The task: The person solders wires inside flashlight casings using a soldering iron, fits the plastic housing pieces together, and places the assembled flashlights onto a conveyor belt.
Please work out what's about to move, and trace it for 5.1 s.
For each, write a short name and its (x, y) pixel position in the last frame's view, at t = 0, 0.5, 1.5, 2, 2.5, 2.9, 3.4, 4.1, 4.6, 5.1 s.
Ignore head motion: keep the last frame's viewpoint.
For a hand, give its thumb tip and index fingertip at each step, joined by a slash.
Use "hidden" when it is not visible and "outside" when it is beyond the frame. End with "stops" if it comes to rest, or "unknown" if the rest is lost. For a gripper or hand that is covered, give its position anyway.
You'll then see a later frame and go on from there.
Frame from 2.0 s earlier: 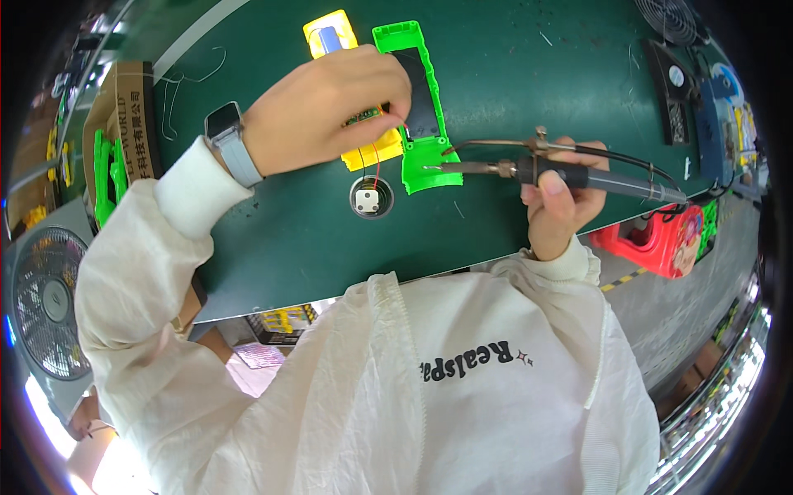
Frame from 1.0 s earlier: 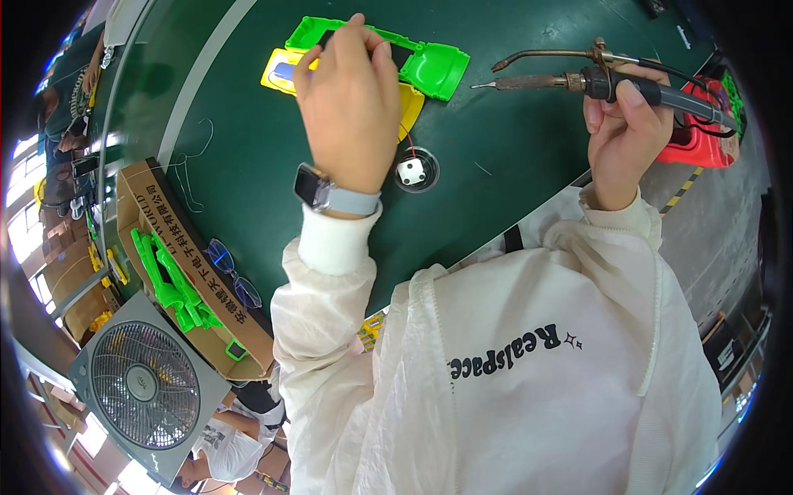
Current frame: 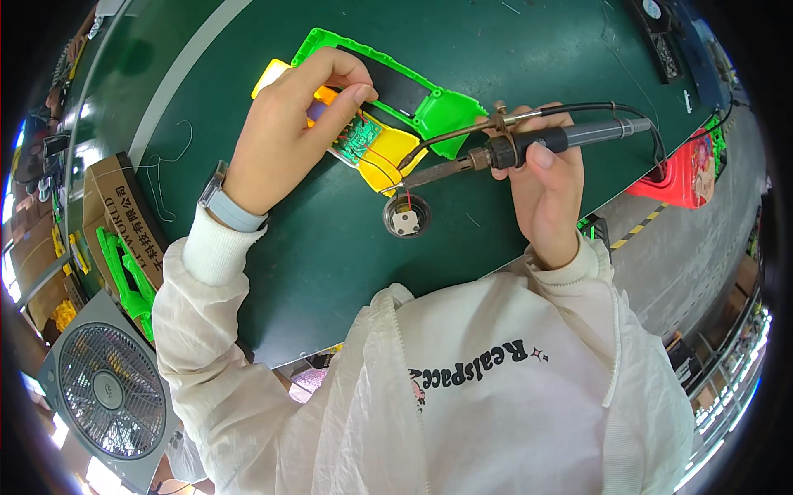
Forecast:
soldering iron: (518, 148) (569, 119) (537, 67) (522, 70) (521, 71) (521, 73) stops
left hand: (361, 96)/(358, 83) (371, 89)/(367, 81) (377, 84)/(374, 85) (383, 82)/(378, 84) (383, 84)/(380, 88) (385, 79)/(377, 84) stops
right hand: (530, 148)/(523, 121) (581, 116)/(572, 90) (531, 68)/(552, 39) (509, 77)/(538, 42) (506, 80)/(534, 42) (505, 82)/(535, 43) (505, 85)/(536, 45) (504, 88)/(536, 49) stops

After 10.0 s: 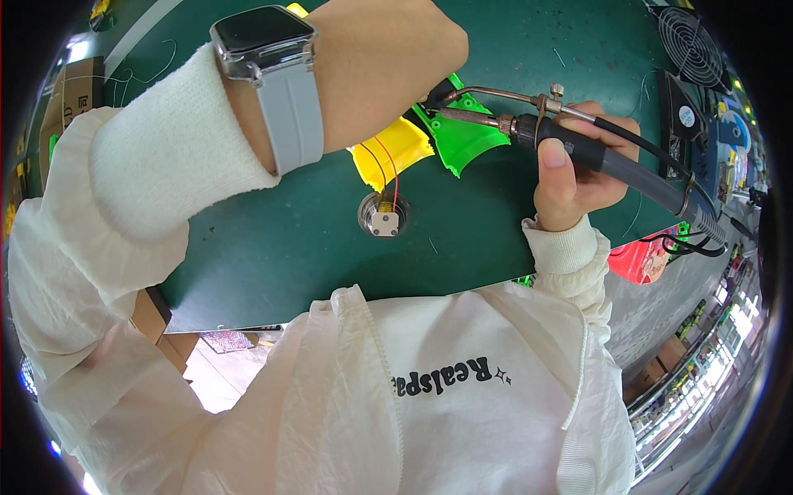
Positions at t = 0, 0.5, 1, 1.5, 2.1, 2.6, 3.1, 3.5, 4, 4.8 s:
soldering iron: (546, 134) (544, 132) (601, 144) (631, 118) (643, 105) (636, 99) (628, 95) (632, 103) (652, 70) (634, 69)
green flashlight casing half: (442, 94) (442, 94) (442, 94) (442, 94) (401, 81) (344, 79) (358, 19) (378, 33) hidden hidden
yellow flashlight casing with battery: (369, 141) (369, 141) (369, 141) (369, 141) (369, 141) (335, 122) (359, 61) (367, 68) outside hidden
left hand: (400, 75)/(388, 73) (402, 76)/(390, 74) (387, 87)/(394, 86) (410, 81)/(409, 77) (406, 62)/(413, 53) (300, 89)/(302, 62) (324, 70)/(322, 23) (329, 75)/(333, 35) outside unknown
right hand: (528, 143)/(571, 116) (524, 138)/(569, 112) (599, 143)/(618, 129) (637, 117)/(642, 112) (649, 97)/(648, 103) (636, 89)/(637, 97) (632, 89)/(628, 93) (635, 94)/(631, 100) (651, 53)/(649, 59) (624, 46)/(639, 62)

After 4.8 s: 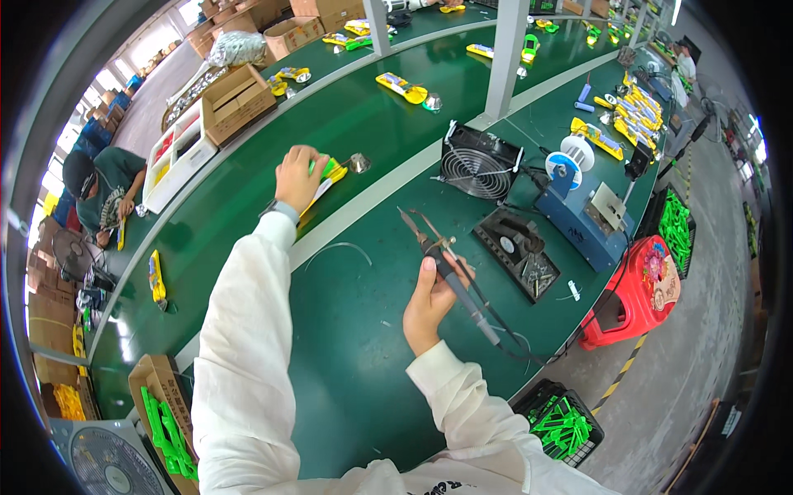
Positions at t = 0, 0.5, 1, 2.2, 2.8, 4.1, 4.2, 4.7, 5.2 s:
soldering iron: (444, 266) (445, 278) (447, 276) (460, 262) (454, 276) (434, 248) stops
green flashlight casing half: (320, 171) (291, 203) (291, 203) (291, 203) hidden hidden hidden hidden hidden
yellow flashlight casing with battery: (401, 87) (401, 87) (403, 85) (306, 383) stops
green flashlight casing half: hidden hidden hidden outside outside (349, 427) stops
LED reflector cup: (432, 103) (432, 103) (416, 107) (282, 430) stops
left hand: (326, 159)/(315, 159) (410, 99)/(403, 113) (391, 102)/(385, 103) (235, 414)/(227, 408) outside/(181, 484) (339, 453)/(310, 430) (340, 452)/(311, 430) unknown
right hand: (423, 263)/(446, 254) (430, 277)/(454, 275) (429, 279)/(458, 275) (435, 261)/(454, 252) (432, 278)/(456, 264) (416, 247)/(429, 242) stops

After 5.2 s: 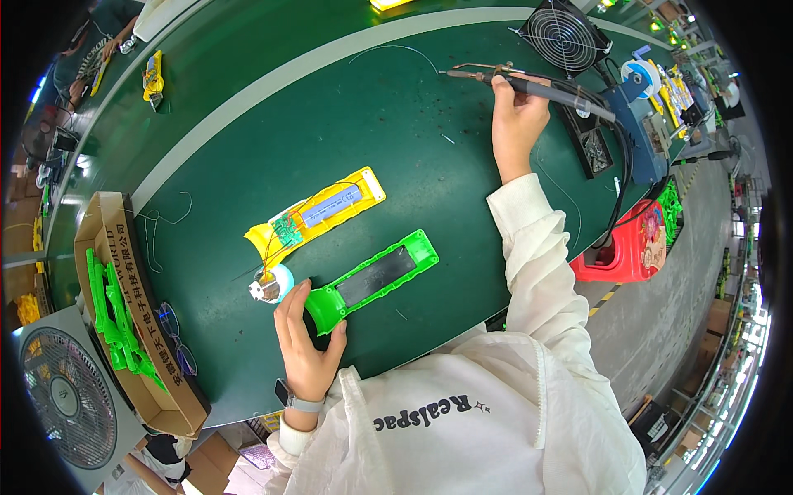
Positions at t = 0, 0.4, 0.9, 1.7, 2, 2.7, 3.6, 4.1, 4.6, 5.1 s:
soldering iron: (513, 83) (525, 85) (512, 142) (502, 159) stops
green flashlight casing half: (372, 280) (355, 261) (344, 246) stops
LED reflector cup: (269, 286) (269, 286) (251, 272) (254, 272) (251, 263) (247, 258) (252, 270) (249, 280) (239, 267) (245, 271)
left hand: (335, 323)/(306, 286) (321, 309)/(286, 271) (252, 280)/(239, 261) (248, 255)/(242, 252) (243, 249)/(235, 247) (243, 247)/(250, 234) (253, 236)/(246, 226) (264, 278)/(265, 250) (245, 278)/(244, 270) (238, 258)/(234, 247)
right hand: (495, 74)/(511, 76) (510, 76)/(523, 78) (501, 139)/(515, 135) (497, 155)/(506, 151) (497, 153)/(506, 150) (499, 151)/(501, 147) (499, 150)/(499, 148) (509, 149)/(506, 153) (510, 148)/(503, 156) (502, 151)/(497, 149)

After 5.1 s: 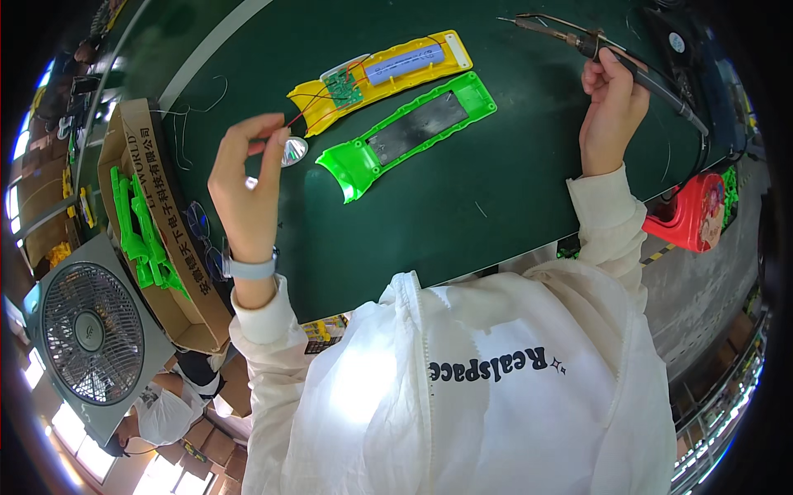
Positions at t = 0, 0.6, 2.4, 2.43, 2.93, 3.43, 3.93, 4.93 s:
soldering iron: (601, 52) (599, 53) (593, 69) (593, 69) (582, 118) (558, 114) (548, 114) (540, 118)
left hand: (282, 137)/(278, 125) (285, 174)/(303, 142) (431, 130)/(425, 121) (433, 129)/(426, 120) (432, 122)/(429, 113) stops
right hand: (605, 50)/(598, 48) (602, 48)/(595, 49) (606, 71)/(592, 68) (605, 72)/(593, 69) (575, 119)/(602, 100) (548, 123)/(574, 96) (533, 125)/(563, 95) (515, 132)/(554, 98)

